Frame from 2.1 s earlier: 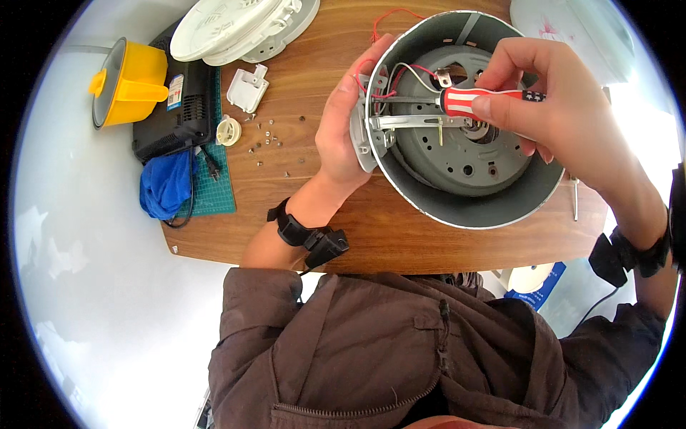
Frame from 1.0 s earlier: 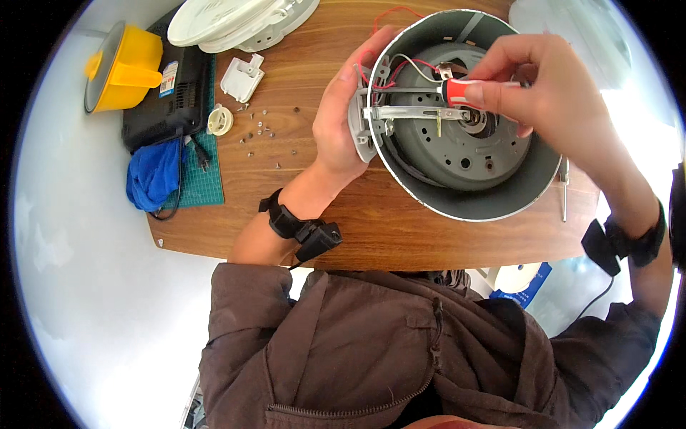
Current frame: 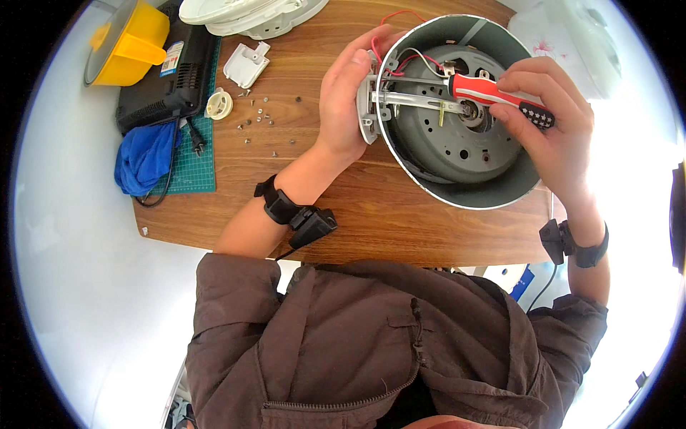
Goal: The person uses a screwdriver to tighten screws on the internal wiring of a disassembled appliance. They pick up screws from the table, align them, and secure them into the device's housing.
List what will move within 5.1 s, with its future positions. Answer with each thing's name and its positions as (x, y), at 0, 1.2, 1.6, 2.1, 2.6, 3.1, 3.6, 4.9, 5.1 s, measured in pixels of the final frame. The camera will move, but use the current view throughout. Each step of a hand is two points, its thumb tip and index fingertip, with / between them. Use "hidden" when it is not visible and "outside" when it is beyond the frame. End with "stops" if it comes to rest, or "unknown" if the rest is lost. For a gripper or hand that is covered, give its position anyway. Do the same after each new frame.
white rice cooker housing: (465, 110) (466, 104) (468, 100) (469, 102) (466, 102) (452, 108) (454, 109) (454, 121) (451, 122)
red flag-pattern screwdriver: (473, 89) (508, 74) (546, 191) (439, 197) stops
left hand: (357, 48)/(389, 29) (362, 46)/(388, 25) (395, 147)/(362, 45) (395, 149)/(369, 44) (400, 147)/(375, 43) (408, 148)/(386, 42) (407, 143)/(389, 36) (383, 144)/(354, 37) (371, 134)/(357, 49)
right hand: (498, 111)/(506, 89) (541, 95)/(536, 62) (549, 204)/(544, 177) (450, 210)/(456, 187) (466, 212)/(484, 189) (459, 191)/(476, 170) (463, 185)/(471, 181) (440, 204)/(444, 201) (442, 204)/(444, 203)

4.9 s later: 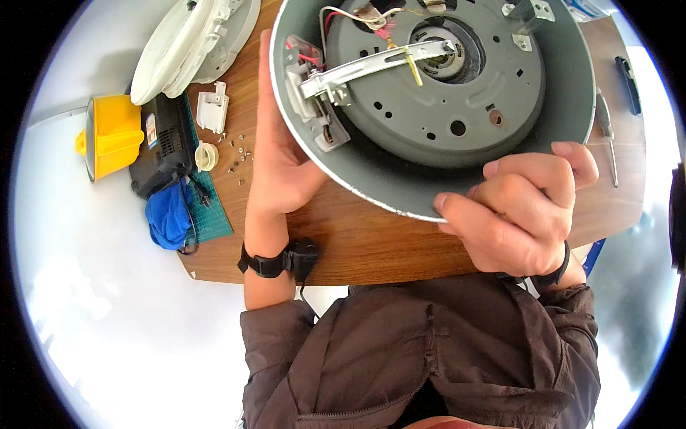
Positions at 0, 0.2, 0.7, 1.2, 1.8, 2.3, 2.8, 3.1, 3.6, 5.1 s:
white rice cooker housing: (433, 86) (433, 87) (436, 85) (434, 83) (471, 64) (475, 65) (487, 78) (476, 37) (461, 19) (470, 44)
left hand: (359, 148)/(268, 43) (347, 138)/(282, 52) (345, 126)/(251, 46) (349, 129)/(235, 58) (357, 102)/(364, 37) (387, 119)/(409, 23) unknown
right hand: (449, 208)/(448, 208) (449, 211)/(447, 213) (458, 214)/(453, 204) (459, 212)/(462, 202) (525, 159)/(553, 136) (555, 93)/(569, 80) unknown

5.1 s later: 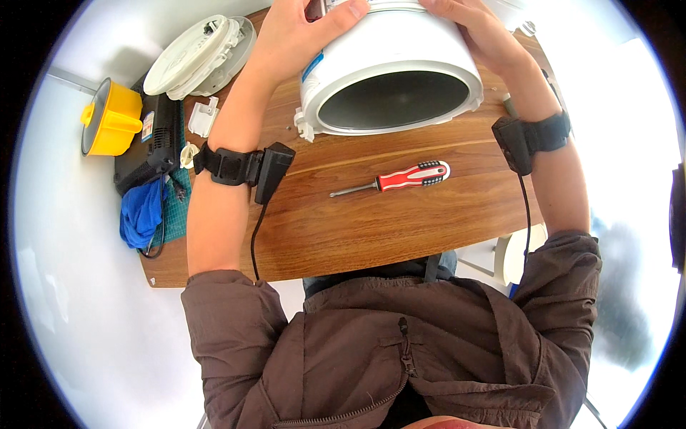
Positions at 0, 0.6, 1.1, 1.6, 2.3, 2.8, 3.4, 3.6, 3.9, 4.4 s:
white rice cooker housing: (390, 66) (387, 64) (382, 64) (378, 65) (373, 70) (373, 67) (372, 64) (372, 62) (367, 60) (339, 63)
left hand: (364, 6)/outside outside outside outside (354, 8)/outside (363, 23)/outside outside (351, 5)/outside (344, 31)/outside (319, 109)/(325, 61)
right hand: outside outside outside outside (387, 1)/outside (395, 4)/outside outside outside outside (385, 90)/(389, 51)

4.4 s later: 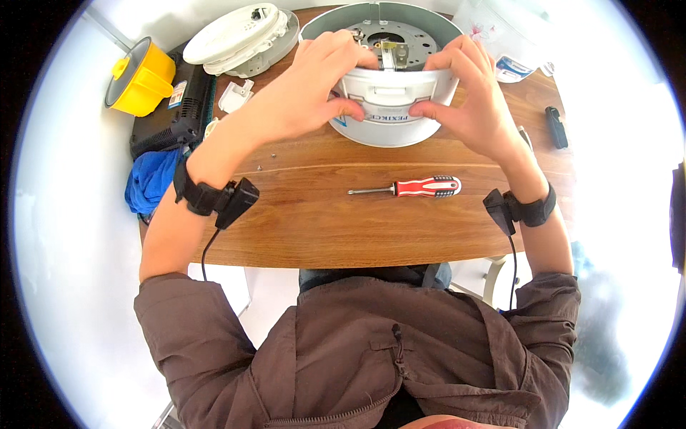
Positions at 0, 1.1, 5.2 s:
left hand: (357, 110)/(374, 68) (350, 146)/(349, 124) (244, 135)/(245, 127)
right hand: (418, 105)/(429, 71) (418, 148)/(424, 132) (631, 214)/(642, 208)

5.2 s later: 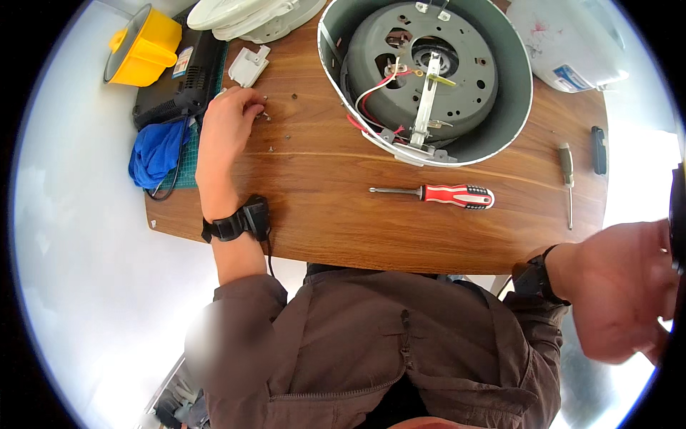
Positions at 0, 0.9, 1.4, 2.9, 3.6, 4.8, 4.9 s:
red flag-pattern screwdriver: (436, 193) (453, 231) (440, 189) (444, 213) (571, 173) (532, 152) (530, 152)
small silver screw: hidden (287, 104) (334, 141) (331, 154) (462, 134) (420, 152) (416, 154)
left hand: (257, 107)/(259, 97) (288, 105)/(283, 89) (330, 149)/(332, 135) (334, 157)/(334, 142) (438, 127)/(446, 121) (370, 157)/(377, 130) (374, 157)/(383, 131)

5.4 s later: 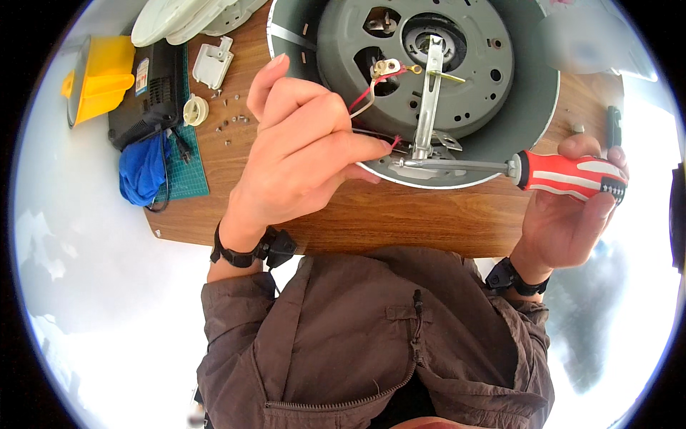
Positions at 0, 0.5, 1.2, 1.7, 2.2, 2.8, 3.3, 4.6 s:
white rice cooker housing: (416, 77) (424, 70) (427, 58) (434, 39) (407, 22) outside (394, 41) (410, 41)
red flag-pattern screwdriver: (535, 172) (535, 193) (447, 260) (305, 347) hidden hidden (438, 250) (471, 179)
small silver screw: (401, 162) (405, 158) hidden hidden hidden hidden hidden (386, 143)
left hand: (361, 162)/(375, 147) (379, 164)/(388, 146) (383, 164)/(388, 145) (372, 139)/(390, 143) (363, 136)/(382, 129) (362, 142)/(375, 132) (377, 148)/(384, 137) (376, 149)/(386, 106)
right hand: (618, 208)/(615, 138) (605, 281)/(658, 180) (474, 364)/(566, 248) (395, 413)/(354, 428) (396, 389)/(235, 363) (337, 290)/(222, 195) (449, 293)/(441, 217) (527, 178)/(525, 171)

